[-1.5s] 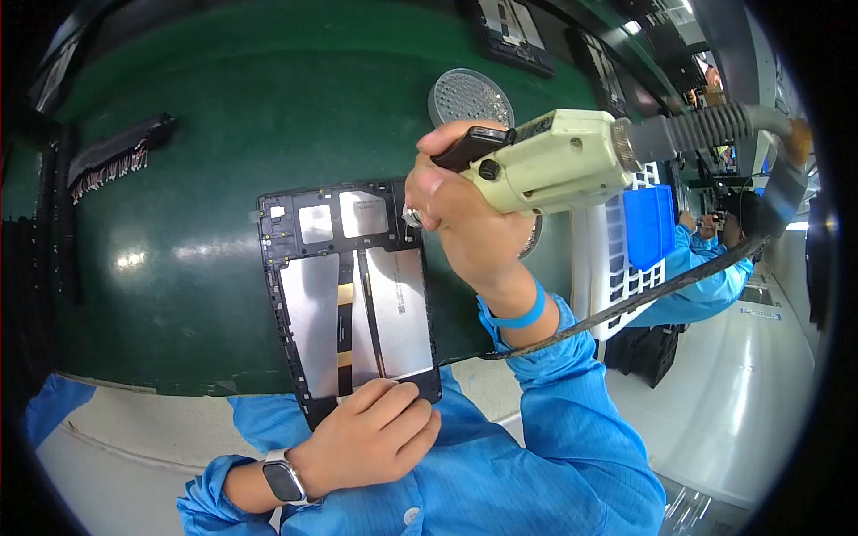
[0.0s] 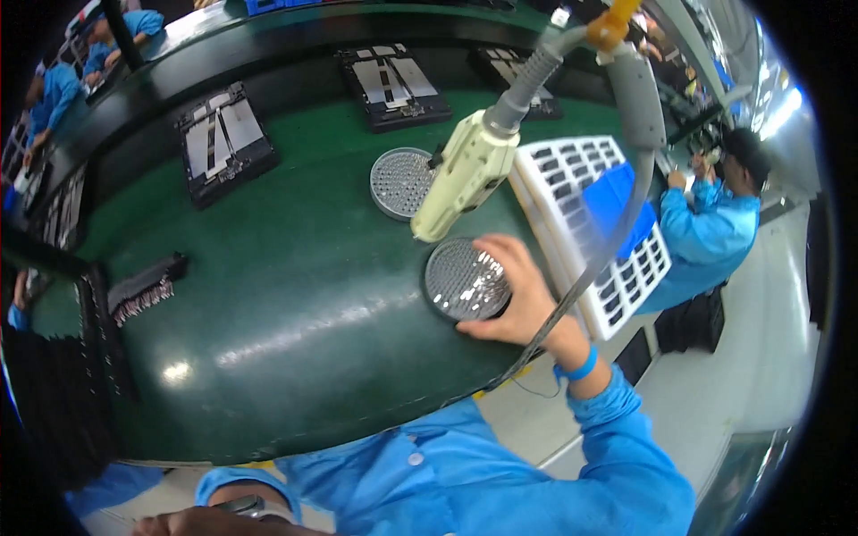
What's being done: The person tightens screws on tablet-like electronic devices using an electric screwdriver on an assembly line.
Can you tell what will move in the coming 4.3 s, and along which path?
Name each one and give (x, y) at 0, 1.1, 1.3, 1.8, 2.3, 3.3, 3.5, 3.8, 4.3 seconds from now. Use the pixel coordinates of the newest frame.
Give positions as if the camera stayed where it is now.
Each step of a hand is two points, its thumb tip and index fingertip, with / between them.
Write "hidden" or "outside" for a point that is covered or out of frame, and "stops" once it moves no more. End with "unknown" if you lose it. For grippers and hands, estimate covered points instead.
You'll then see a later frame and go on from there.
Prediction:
pale green electric screwdriver: (465, 172) (465, 172) (465, 172) (465, 172) (465, 172) (465, 172) (465, 172) (493, 120) (516, 120)
round perforated screw tray with dark holes: (468, 279) (473, 280) (458, 286) (442, 280) (455, 301) (462, 267) stops
open-backed black and silver tablet: (225, 141) (225, 141) (225, 141) (199, 142) (175, 135) stops
open-backed black and silver tablet: (393, 84) (393, 84) (393, 84) (393, 84) (393, 84) (288, 118) (281, 199) (312, 245) (317, 246)
left hand: (175, 203)/(219, 152) (70, 123)/(109, 74) (107, 139)/(137, 95) (229, 187)/(230, 172) (261, 146)/(249, 125) (226, 154)/(225, 139) (219, 262)/(209, 231) (281, 329)/(252, 284) (408, 220)/(413, 207)
right hand: (470, 314)/(480, 232) (475, 328)/(489, 242) (453, 336)/(478, 241) (454, 329)/(458, 237) (457, 349)/(468, 244) (455, 300)/(482, 201) (407, 246)/(416, 143) (424, 135)/(421, 110) (460, 135)/(460, 116)

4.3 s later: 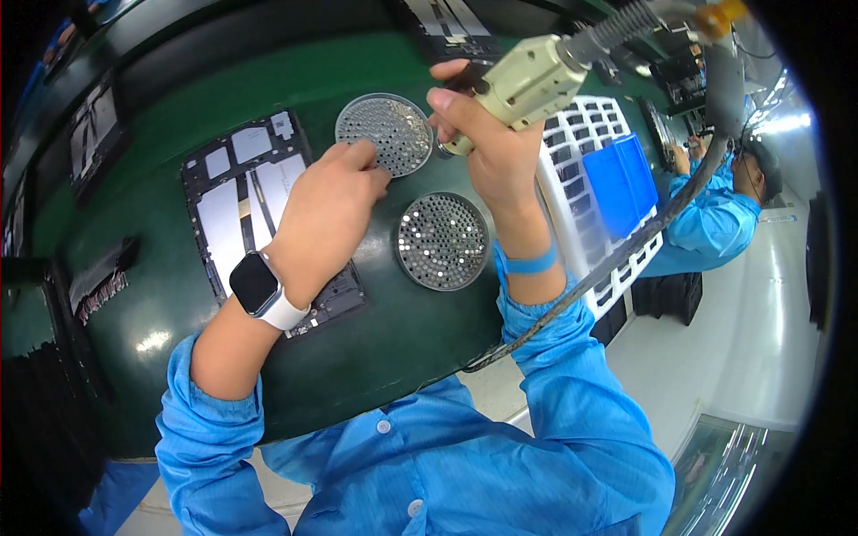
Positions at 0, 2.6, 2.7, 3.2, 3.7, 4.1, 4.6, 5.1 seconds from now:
pale green electric screwdriver: (520, 88) (316, 290) (445, 209) (491, 90) (464, 92) (482, 101) (508, 108) (529, 126)
round perforated silver screw tray: (383, 135) (375, 164) stops
open-backed black and silver tablet: (265, 221) (265, 221) (265, 221) (265, 221) (265, 221) (265, 221) (282, 231) (307, 305)
left hand: (375, 192)/(381, 176) (133, 268)/(122, 240) (124, 262)/(114, 238) (119, 254)/(114, 250) (108, 249)/(101, 226) (248, 131)/(241, 109) (289, 107)/(281, 99) (305, 186)/(301, 175)
right hand: (439, 96)/(441, 72) (257, 322)/(247, 295) (308, 250)/(296, 218) (416, 96)/(410, 85) (389, 104)/(384, 93) (402, 106)/(397, 91) (416, 116)/(425, 94) (425, 134)/(424, 106)

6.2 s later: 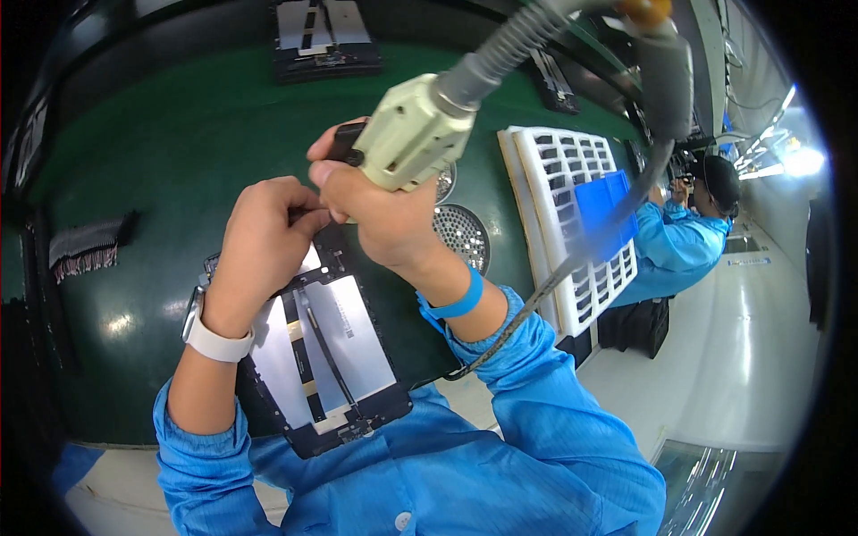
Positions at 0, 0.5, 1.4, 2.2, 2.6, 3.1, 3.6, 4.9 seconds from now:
pale green electric screwdriver: (409, 134) (494, 106) (449, 155) (392, 154) (550, 114) (480, 115) (483, 118) (529, 142)
open-backed black and silver tablet: (311, 335) (308, 334) (303, 341) (300, 337) (283, 307) (117, 75) (79, 101) (79, 101)
open-backed black and silver tablet: (324, 38) (324, 38) (324, 38) (324, 38) (324, 38) (324, 38) (237, 34) (294, 223)
left hand: (324, 219)/(321, 213) (319, 214)/(318, 209) (328, 211)/(329, 207) (338, 442)/(292, 390) (233, 411)/(192, 351) (68, 115)/(72, 111) (215, 60)/(173, 46) (307, 106)/(303, 93)
right hand: (320, 165)/(323, 145) (427, 107)/(427, 96) (345, 192)/(338, 166) (310, 198)/(310, 170) (481, 108)/(474, 95) (415, 122)/(413, 107) (417, 120)/(416, 109) (457, 140)/(465, 118)

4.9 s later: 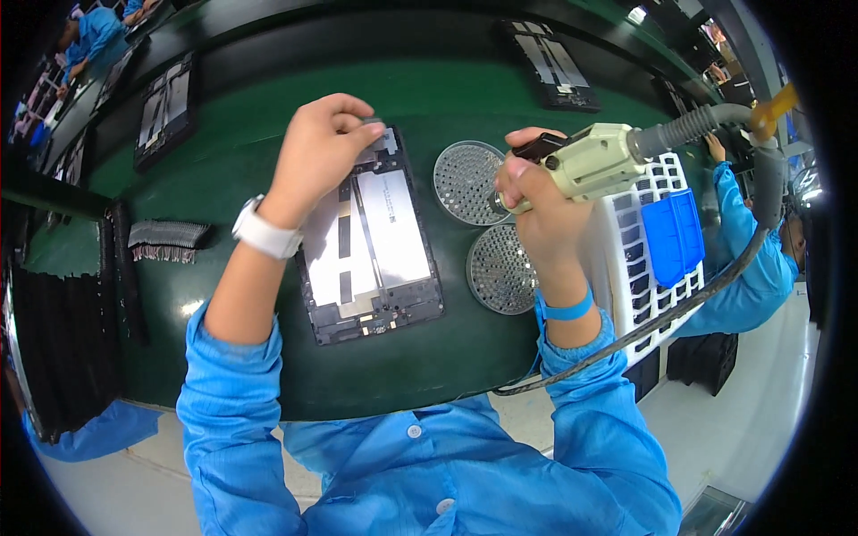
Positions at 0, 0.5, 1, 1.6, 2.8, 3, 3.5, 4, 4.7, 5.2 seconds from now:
pale green electric screwdriver: (581, 163) (590, 167) (505, 151) (487, 164) (573, 173) (523, 199) (492, 197) (610, 216) (606, 207) (520, 249)
open-backed black and silver tablet: (365, 234) (365, 241) (390, 343) (389, 347) (388, 347) (382, 347) (395, 351) (353, 248) (345, 239) (319, 249)
left hand: (374, 128)/(371, 114) (395, 133)/(384, 126) (397, 232)/(396, 227) (401, 231)/(399, 229) (397, 230)/(394, 227) (400, 231)/(403, 226) (379, 251)/(378, 239) (388, 351)/(386, 306) (385, 325)/(375, 283) (402, 303)/(397, 291)
right hand: (510, 163)/(518, 140) (510, 167)/(520, 139) (421, 175)/(414, 149) (403, 190)/(402, 166) (483, 170)/(481, 146) (425, 230)/(408, 196) (392, 235)/(394, 208) (543, 204)/(547, 184) (537, 201)/(537, 180) (445, 262)/(408, 215)

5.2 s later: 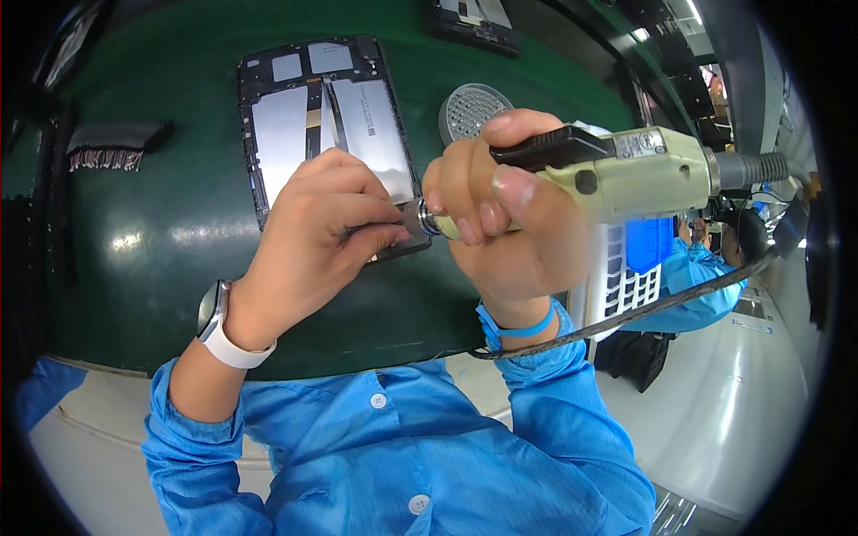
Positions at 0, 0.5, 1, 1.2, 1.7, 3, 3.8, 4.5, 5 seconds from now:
pale green electric screwdriver: (617, 178) (618, 194) (578, 200) (556, 209) (524, 200) (625, 208) (615, 193) (522, 156) (472, 158)
open-backed black and silver tablet: (328, 145) (324, 142) (315, 152) (303, 163) (287, 169) outside stops
open-backed black and silver tablet: (476, 24) (476, 24) (476, 24) (476, 24) (476, 24) outside (410, 115) (347, 142) (387, 128)
left hand: (396, 239)/(394, 222) (392, 235)/(389, 225) (348, 270)/(362, 199) (322, 285)/(326, 220) (332, 282)/(331, 217) (349, 27)/outside (284, 210)/(266, 174) (302, 249)/(290, 212) (155, 150)/(163, 121)
right hand: (519, 179)/(488, 113) (506, 198)/(478, 125) (443, 216)/(443, 168) (418, 229)/(410, 188) (374, 228)/(368, 192) (570, 187)/(567, 159) (546, 176)/(556, 156) (395, 179)/(384, 138) (369, 184)/(375, 147)

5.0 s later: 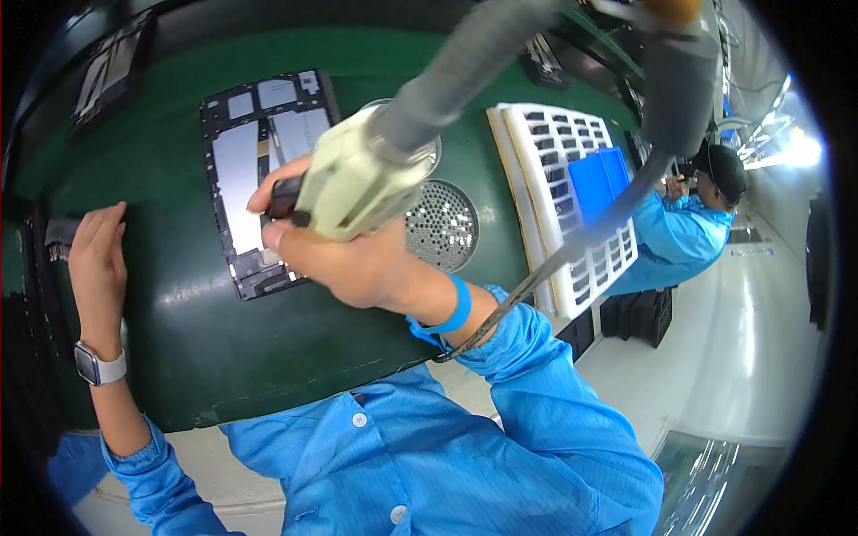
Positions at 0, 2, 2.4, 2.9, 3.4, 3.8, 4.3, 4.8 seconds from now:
pale green electric screwdriver: (355, 177) (534, 106) (490, 99) (427, 122) (438, 103) (413, 98) (398, 96) (473, 61)
open-backed black and silver tablet: (272, 174) (295, 225) (286, 327) (287, 322) (288, 325) (288, 323) (293, 325) (289, 318)
left hand: (118, 228)/(119, 202) (328, 111)/(319, 106) (310, 199)/(307, 194) (306, 197)/(313, 193) (308, 197)/(313, 194) stops
right hand: (270, 227)/(265, 194) (482, 95)/(481, 74) (388, 117)/(383, 86) (322, 163)/(321, 133) (350, 129)/(335, 105) (329, 129)/(318, 109) (332, 118)/(324, 101) (413, 64)/(409, 55)

